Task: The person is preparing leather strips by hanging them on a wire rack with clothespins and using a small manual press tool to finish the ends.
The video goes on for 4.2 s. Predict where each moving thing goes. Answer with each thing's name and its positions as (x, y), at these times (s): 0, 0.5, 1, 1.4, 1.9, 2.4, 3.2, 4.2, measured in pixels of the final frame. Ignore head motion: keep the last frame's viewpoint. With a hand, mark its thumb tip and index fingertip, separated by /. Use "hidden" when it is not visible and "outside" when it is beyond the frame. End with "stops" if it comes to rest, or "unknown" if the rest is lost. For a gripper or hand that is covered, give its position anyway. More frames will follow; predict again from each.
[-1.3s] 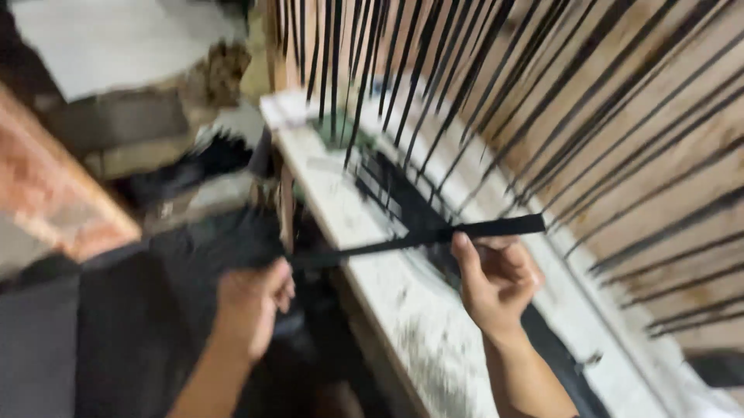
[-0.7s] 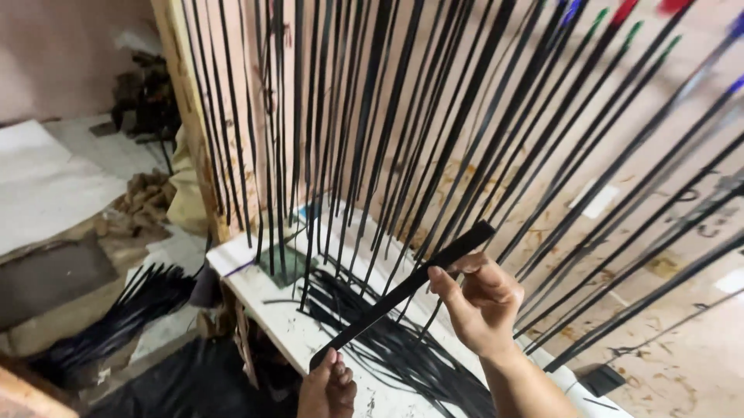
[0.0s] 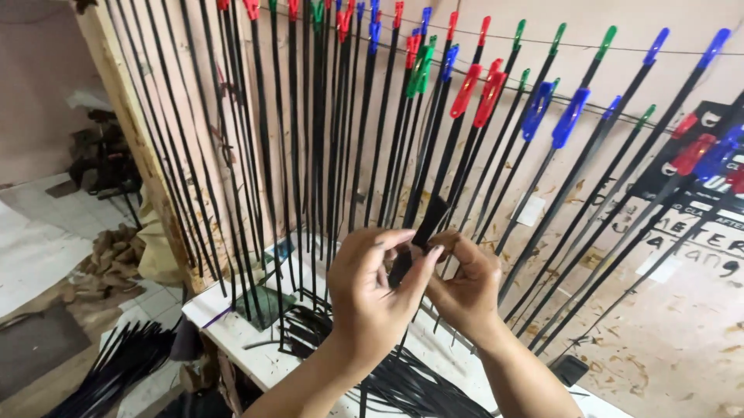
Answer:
black leather strip: (398, 276) (450, 289) (495, 248) (515, 239) (525, 232) (521, 228) (528, 228) (493, 224)
red clothespin: (692, 153) (692, 153) (692, 153) (683, 138) (622, 102) (599, 103) (593, 110) (541, 98)
left hand: (430, 253)/(410, 234) (468, 208)/(462, 207) (516, 181)/(512, 182) (544, 172)/(539, 171) (568, 156)/(565, 152) (561, 146)/(560, 146) (570, 143)/(566, 145) (498, 203)/(500, 180)
right hand: (416, 255)/(419, 255) (464, 249)/(476, 258) (654, 181)/(685, 159) (657, 147)/(671, 142) (605, 124)/(611, 95) (603, 98)/(601, 95) (595, 106)/(593, 95) (541, 88)/(542, 81)

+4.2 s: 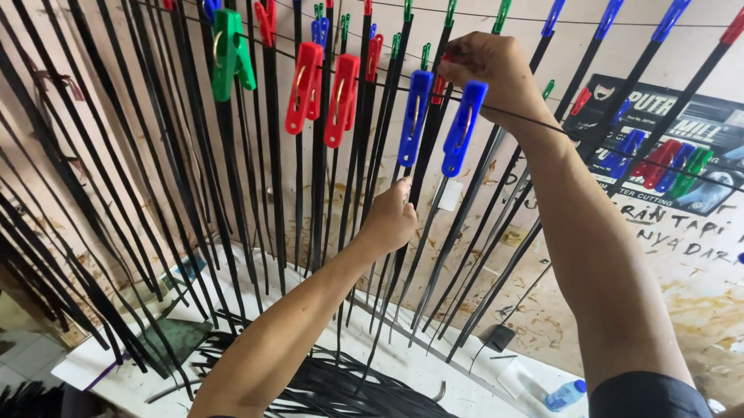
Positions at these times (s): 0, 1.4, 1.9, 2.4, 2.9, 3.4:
black leather strip: (405, 238) (385, 247) (385, 247) (385, 247) hidden hidden
left hand: (409, 210)/(409, 180) (395, 316)/(402, 291) (381, 394)/(391, 372) outside outside outside
right hand: (438, 69)/(439, 60) (435, 272)/(434, 276) (409, 391)/(414, 405) outside outside outside

